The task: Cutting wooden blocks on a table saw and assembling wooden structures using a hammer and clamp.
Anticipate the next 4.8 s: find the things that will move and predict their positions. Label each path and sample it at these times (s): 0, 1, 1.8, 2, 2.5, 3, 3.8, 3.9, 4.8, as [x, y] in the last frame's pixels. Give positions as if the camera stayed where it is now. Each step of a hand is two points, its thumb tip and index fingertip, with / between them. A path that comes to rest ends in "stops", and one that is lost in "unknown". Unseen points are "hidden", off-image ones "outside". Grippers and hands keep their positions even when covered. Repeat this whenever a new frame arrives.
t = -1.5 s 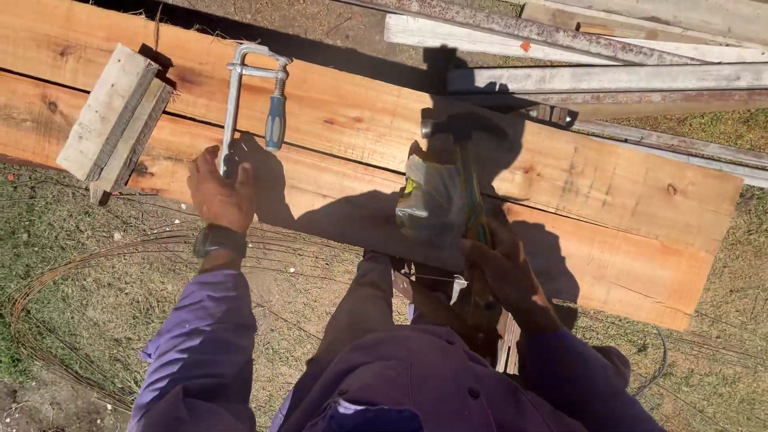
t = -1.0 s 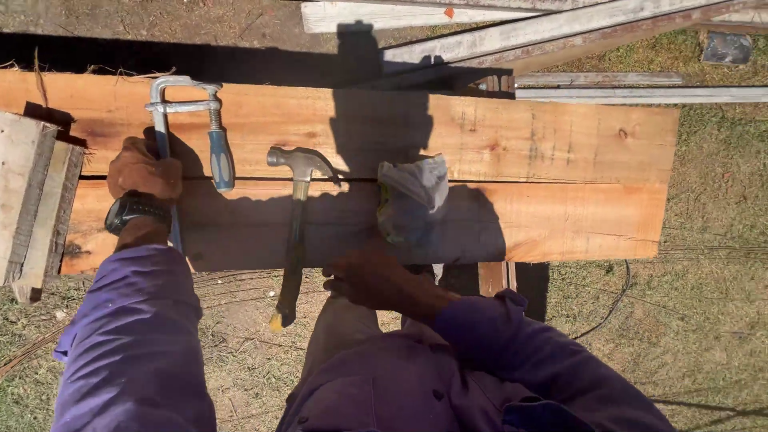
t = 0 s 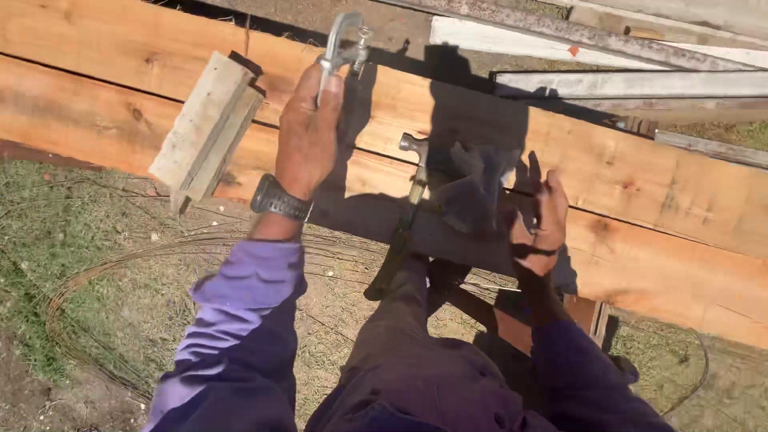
metal bar clamp with blue handle: [322, 108] [446, 297] [516, 254] [521, 251] [498, 223] [496, 217] [508, 200] [503, 197] [495, 191]
left hand: [332, 84]/[345, 66] [458, 233]/[476, 226] [514, 318]/[510, 313] [506, 323]/[502, 321] [481, 301]/[493, 301] [496, 300]/[490, 299] [570, 111]/[543, 94] [561, 107]/[525, 101] [521, 95]/[503, 98]
right hand: [508, 210]/[531, 182] [447, 407]/[442, 430] [478, 360]/[461, 376] [490, 352]/[473, 370] [476, 325]/[461, 338] [480, 304]/[463, 303] [478, 297]/[468, 296] [466, 302]/[480, 288] [480, 296]/[465, 309]

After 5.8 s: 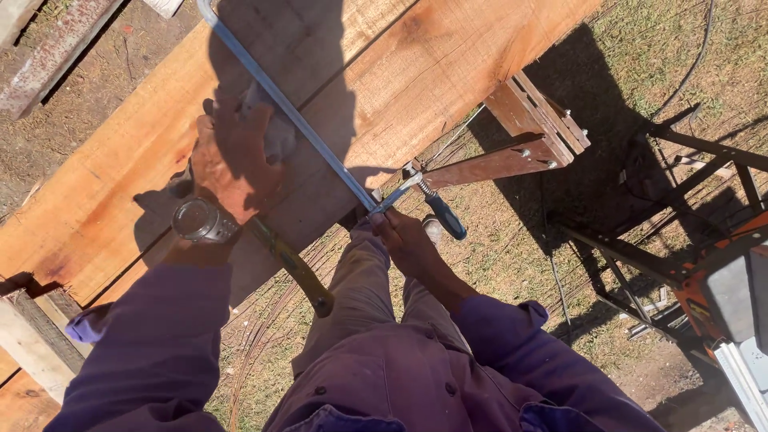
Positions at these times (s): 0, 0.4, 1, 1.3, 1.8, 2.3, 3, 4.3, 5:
metal bar clamp with blue handle: [294, 118] [291, 117] [303, 125] [305, 133] [306, 130] [308, 134] [301, 127] [302, 132] [307, 131]
claw hammer with yellow handle: [262, 232] [233, 237] [240, 244] stops
clear plastic bag of nails: [258, 132] [208, 152] [208, 177] stops
left hand: [276, 164]/[268, 117] [240, 187]/[218, 136] [414, 201]/[369, 134] [406, 184]/[376, 123] [413, 198]/[374, 121] [416, 195]/[373, 120] [406, 195]/[373, 115] [403, 196]/[371, 115] [414, 198]/[375, 119]
right hand: [375, 216]/[374, 232] [375, 213]/[377, 233] [375, 211]/[378, 234] [377, 218]/[381, 238] [380, 218]/[381, 231] [427, 216]/[443, 204] [425, 194]/[426, 218] [412, 219]/[429, 216] [416, 231]/[429, 221]

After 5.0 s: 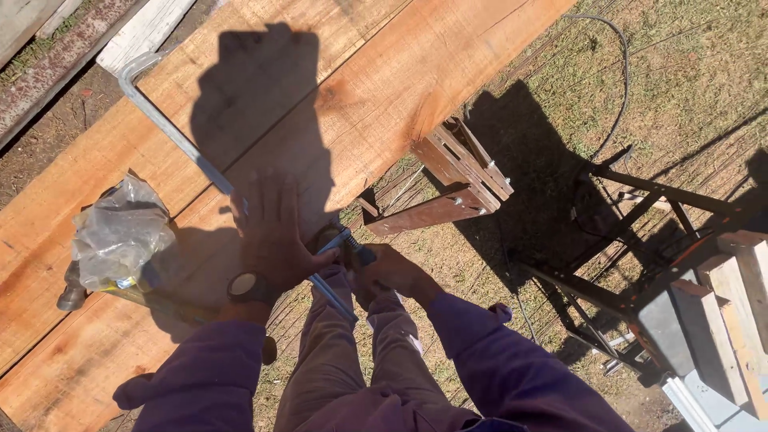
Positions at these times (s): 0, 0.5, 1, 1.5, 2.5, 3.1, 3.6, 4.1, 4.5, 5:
metal bar clamp with blue handle: [230, 191] [226, 202] [240, 199] [238, 198] [250, 186] [238, 195] [248, 178] [280, 176] [259, 189] [245, 192]
left hand: [341, 250]/[293, 178] [337, 256]/[288, 183] [349, 247]/[292, 188] [348, 250]/[291, 189] [348, 246]/[293, 202] [340, 247]/[292, 200] [318, 225]/[298, 194] [324, 235]/[290, 197] [330, 247]/[278, 195] [336, 243]/[281, 184]

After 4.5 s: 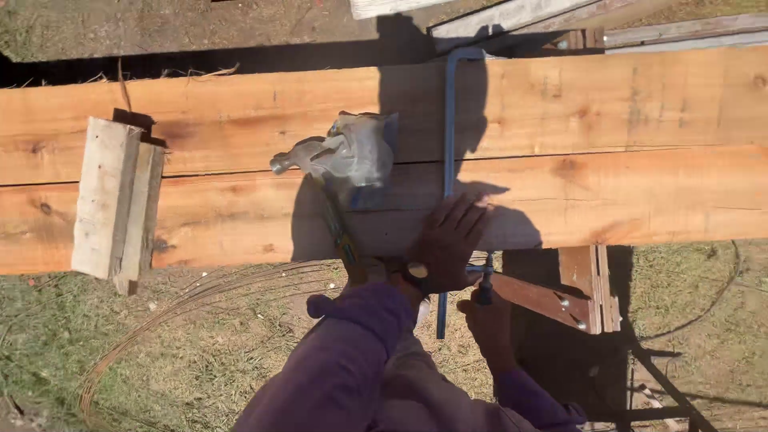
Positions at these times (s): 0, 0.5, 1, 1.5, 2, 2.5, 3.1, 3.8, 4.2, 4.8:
right hand: [460, 303]/[473, 309] [455, 295]/[472, 300] [454, 297]/[471, 299] [454, 302]/[466, 298] [453, 304]/[466, 302] [455, 291]/[469, 294] [456, 300]/[470, 299] [458, 305]/[470, 301] [452, 300]/[462, 298] [455, 297]/[465, 298]

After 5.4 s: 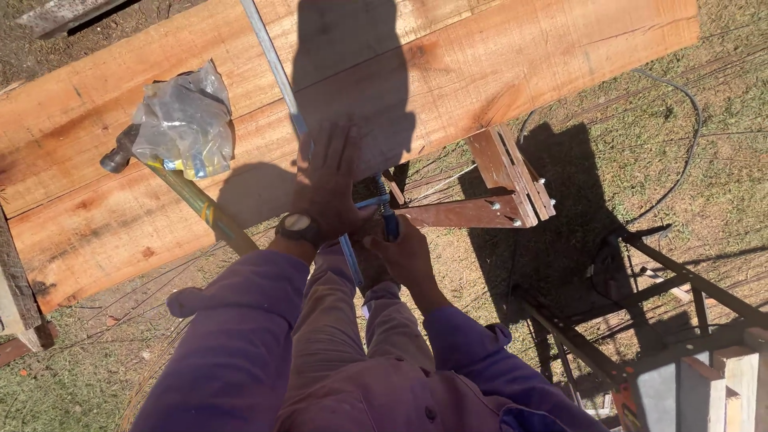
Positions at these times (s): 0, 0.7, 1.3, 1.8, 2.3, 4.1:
metal bar clamp with blue handle: [301, 130] [303, 128] [318, 128] stops
claw hammer with yellow handle: [193, 196] [193, 196] [193, 196] [193, 196] [193, 196] [515, 248]
gray-brown wooden block: [14, 278] [14, 278] [14, 278] [14, 278] [14, 278] [378, 63]
left hand: [376, 209]/[358, 129] [375, 205]/[354, 128] [402, 208]/[373, 132] [55, 236]/outside outside [403, 36]/[352, 29]
right hand: [366, 242]/[386, 238] [372, 243]/[381, 234] [412, 227]/[431, 215] [310, 237]/[323, 225] [256, 273]/[252, 238] [486, 328]/[498, 316]

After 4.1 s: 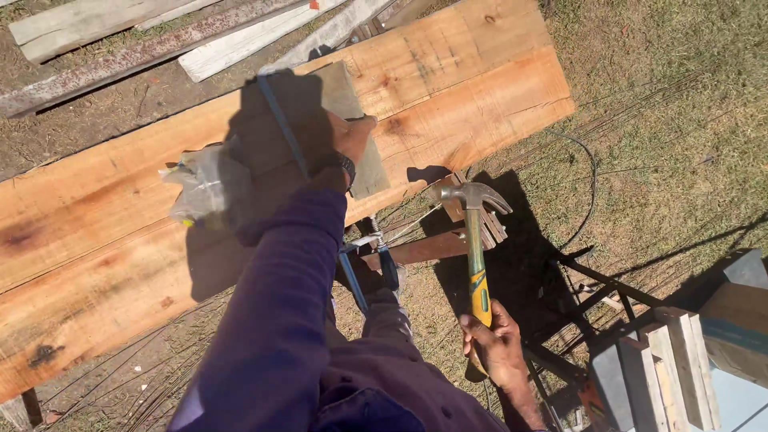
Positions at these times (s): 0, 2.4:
clear plastic bag of nails: [210, 186] [230, 186]
gray-brown wooden block: [353, 132] [373, 121]
left hand: [373, 113]/[331, 108] [214, 179]/[202, 190]
right hand: [464, 326]/[471, 316] [480, 309]/[481, 298]

